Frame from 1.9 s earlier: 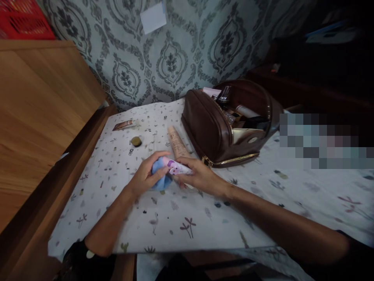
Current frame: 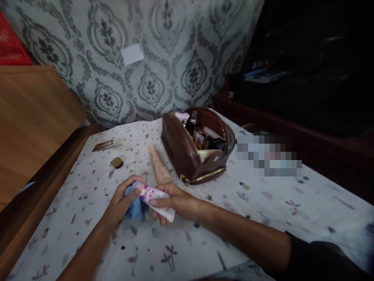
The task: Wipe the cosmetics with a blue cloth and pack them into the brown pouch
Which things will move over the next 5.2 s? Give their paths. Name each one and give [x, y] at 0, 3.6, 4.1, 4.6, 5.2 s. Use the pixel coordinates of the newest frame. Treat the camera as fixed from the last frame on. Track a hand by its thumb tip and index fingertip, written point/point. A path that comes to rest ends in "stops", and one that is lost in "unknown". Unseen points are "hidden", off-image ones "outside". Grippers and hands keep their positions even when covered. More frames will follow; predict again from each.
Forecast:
blue cloth: [134, 205] hidden hidden [174, 143] [176, 143]
pink and white tube: [155, 200] hidden hidden [216, 143] [205, 147]
left hand: [143, 186]/[144, 186] [202, 144]/[203, 150] unknown

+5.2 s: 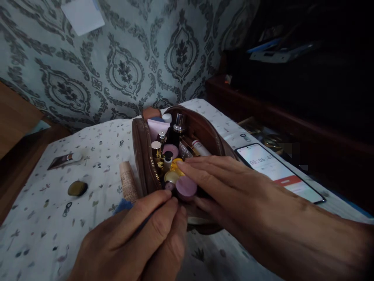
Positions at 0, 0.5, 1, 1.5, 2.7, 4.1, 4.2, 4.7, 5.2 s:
blue cloth: [124, 207] [119, 230] [117, 254] [71, 200] [81, 268] outside outside [85, 279] [91, 274]
pink and white tube: [186, 188] [182, 188] [181, 187] stops
small dark round jar: [78, 188] [78, 188] [78, 188] [72, 192] [97, 252] [102, 248] [106, 244] [110, 245] [113, 248]
left hand: [166, 238]/[189, 215] [127, 229]/[152, 213] [123, 235]/[132, 223] [68, 188]/[69, 177] [86, 251]/[97, 236] [60, 254]/[87, 244] [63, 261]/[91, 237] [86, 249]/[99, 240] [91, 245]/[106, 234]
right hand: [194, 198]/[170, 178] [208, 208]/[174, 194] unknown

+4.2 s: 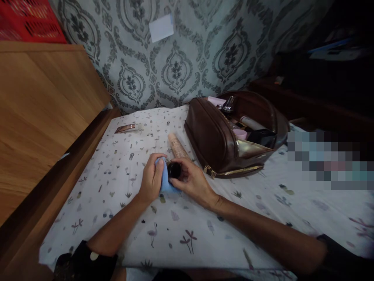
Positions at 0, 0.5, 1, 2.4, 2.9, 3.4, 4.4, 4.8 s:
blue cloth: [165, 178] [165, 179] [167, 180] hidden [204, 139] hidden hidden hidden
pink and white tube: [240, 134] [240, 134] [240, 134] [245, 136] [239, 147] [243, 135] stops
small dark round jar: [174, 169] [175, 172] [175, 176] hidden hidden [281, 113] [231, 118] [222, 118]
left hand: [163, 159]/[167, 160] [169, 162]/[171, 164] [170, 162]/[173, 164] [249, 152]/[272, 134] [238, 159]/[248, 150] [249, 140]/[251, 133] [257, 135]/[256, 131] [258, 135]/[255, 132]
right hand: [171, 177]/[169, 164] [170, 179]/[170, 168] [172, 182]/[168, 172] unknown

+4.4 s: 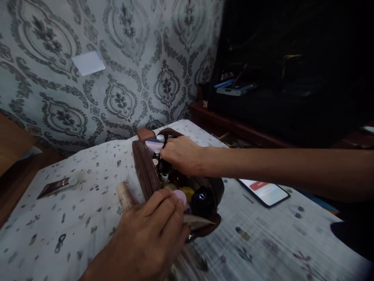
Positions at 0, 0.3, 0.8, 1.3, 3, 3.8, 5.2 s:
blue cloth: hidden hidden hidden hidden [60, 208] [84, 267] outside
metallic rose-gold tube: [57, 186] [57, 186] [57, 186] [57, 186] [68, 183] [112, 244] outside
left hand: [188, 218]/[189, 203] [189, 218]/[187, 204] [186, 218]/[185, 204] [181, 228]/[184, 202] [61, 194]/[67, 184] [97, 263]/[105, 232] outside/[80, 280]

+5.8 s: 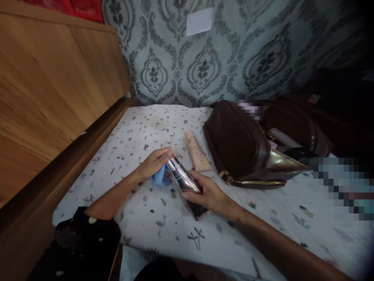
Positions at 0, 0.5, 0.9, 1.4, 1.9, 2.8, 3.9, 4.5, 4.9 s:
blue cloth: [160, 176] [169, 160] [164, 171] [160, 162] [168, 166] [171, 162] [164, 161] [161, 160] [165, 163]
metallic rose-gold tube: [187, 185] [193, 187] [192, 191] [193, 185] [196, 180] [198, 178] [188, 178] [191, 186] [189, 180]
left hand: [174, 149]/[174, 162] [169, 166]/[181, 149] [173, 159]/[168, 168] [159, 139]/[161, 143] [164, 162]/[174, 149] [176, 156]/[179, 154] [176, 158]/[178, 155] [173, 158]/[178, 154] [167, 145]/[180, 144]
right hand: [179, 194]/[185, 186] [185, 187]/[185, 181] [183, 194]/[185, 189] [186, 185]/[186, 181] [191, 176]/[182, 164] [189, 178]/[184, 169] [184, 192]/[184, 171] [193, 179]/[178, 171] [190, 176]/[182, 169]

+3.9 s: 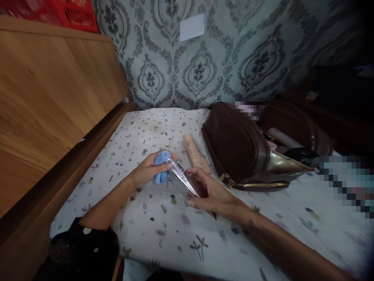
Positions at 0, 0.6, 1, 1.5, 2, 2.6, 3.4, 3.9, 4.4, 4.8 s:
blue cloth: [162, 166] [159, 166] [163, 169] [165, 168] [166, 166] [172, 166] [172, 175] [187, 176] [148, 167] [192, 177]
metallic rose-gold tube: [187, 183] [191, 192] [189, 186] [191, 193] [187, 180] [187, 179] [171, 188] [194, 176] [174, 174] [179, 171]
left hand: [174, 164]/[176, 160] [170, 164]/[176, 159] [164, 150]/[178, 148] [175, 160]/[179, 157] [176, 155]/[178, 152] [166, 148]/[175, 147] [180, 183]/[188, 175] [194, 183]/[194, 170] [161, 169]/[160, 167] [190, 177]/[194, 158]
right hand: [183, 199]/[183, 176] [192, 186]/[177, 176] [188, 182]/[181, 174] [190, 177]/[178, 180] [190, 187]/[182, 182] [186, 181]/[183, 182] [193, 178]/[187, 163] [195, 177]/[190, 167] [198, 171]/[196, 165] [193, 176]/[189, 167]

